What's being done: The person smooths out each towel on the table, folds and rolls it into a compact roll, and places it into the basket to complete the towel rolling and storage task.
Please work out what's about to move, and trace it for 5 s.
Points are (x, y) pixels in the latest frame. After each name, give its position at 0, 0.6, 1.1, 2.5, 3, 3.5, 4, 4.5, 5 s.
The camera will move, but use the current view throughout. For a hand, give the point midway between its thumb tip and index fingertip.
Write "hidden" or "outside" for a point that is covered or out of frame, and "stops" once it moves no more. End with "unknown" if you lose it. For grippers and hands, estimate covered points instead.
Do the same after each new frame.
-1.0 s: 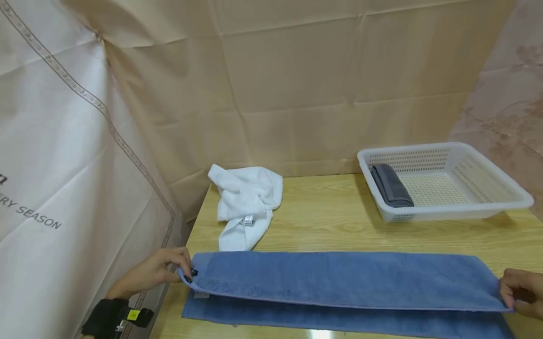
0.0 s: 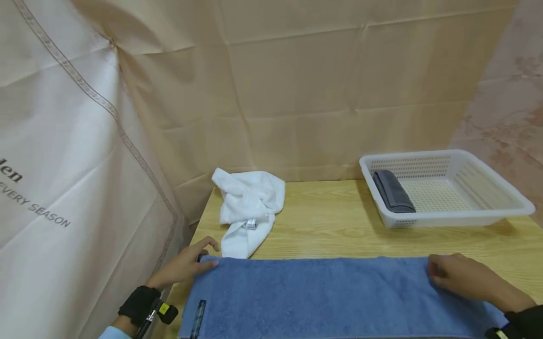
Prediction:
blue towel: (339, 298) (377, 289) (333, 293) (352, 286) (349, 286) (342, 282) (347, 265) (341, 257) (338, 249)
left hand: (220, 260) (276, 246) (271, 279) (291, 295) (290, 294) (295, 315) (333, 317) (316, 294) (313, 295)

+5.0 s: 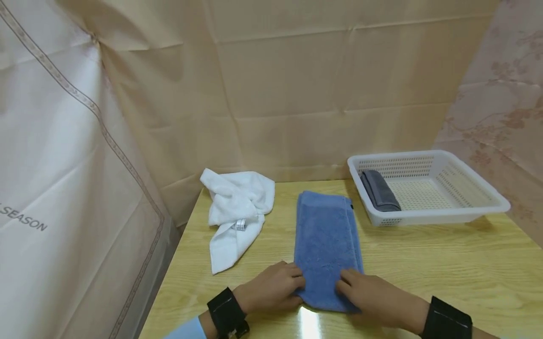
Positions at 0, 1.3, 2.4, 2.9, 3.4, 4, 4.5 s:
blue towel: (327, 248) (326, 240) (322, 237) (322, 236) stops
left hand: (303, 295) (308, 274) (306, 272) (305, 257) (304, 251) (304, 258) (304, 246)
right hand: (343, 305) (351, 282) (346, 273) (347, 260) (347, 256) (345, 262) (344, 247)

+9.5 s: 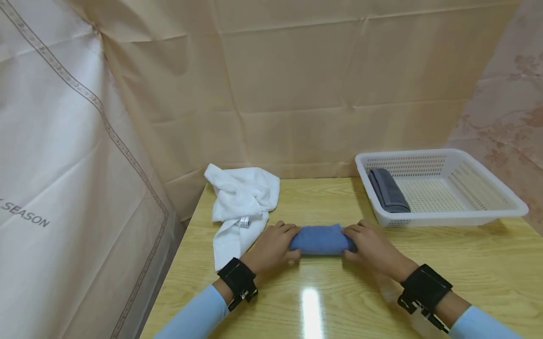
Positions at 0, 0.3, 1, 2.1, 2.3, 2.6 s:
blue towel: (322, 240) (323, 242) (318, 241) (316, 234) (317, 233) (314, 223)
left hand: (303, 240) (303, 238) (305, 246) (306, 239) (304, 238) (303, 223)
right hand: (343, 241) (342, 238) (327, 241) (324, 239) (325, 238) (332, 229)

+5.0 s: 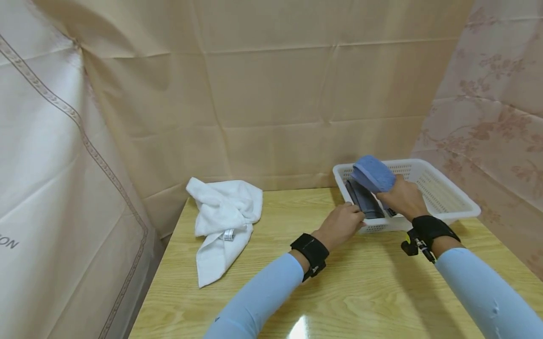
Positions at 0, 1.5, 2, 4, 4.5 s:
blue towel: (374, 175) (389, 178) (389, 181) (380, 191) hidden
right hand: (387, 188) (403, 191) (401, 196) (390, 200) unknown

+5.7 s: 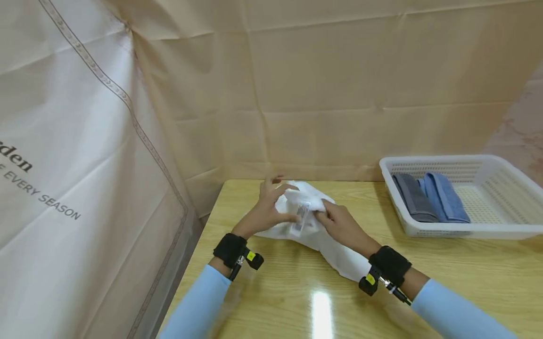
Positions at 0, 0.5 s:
left hand: (304, 206) (272, 182)
right hand: (312, 213) (322, 228)

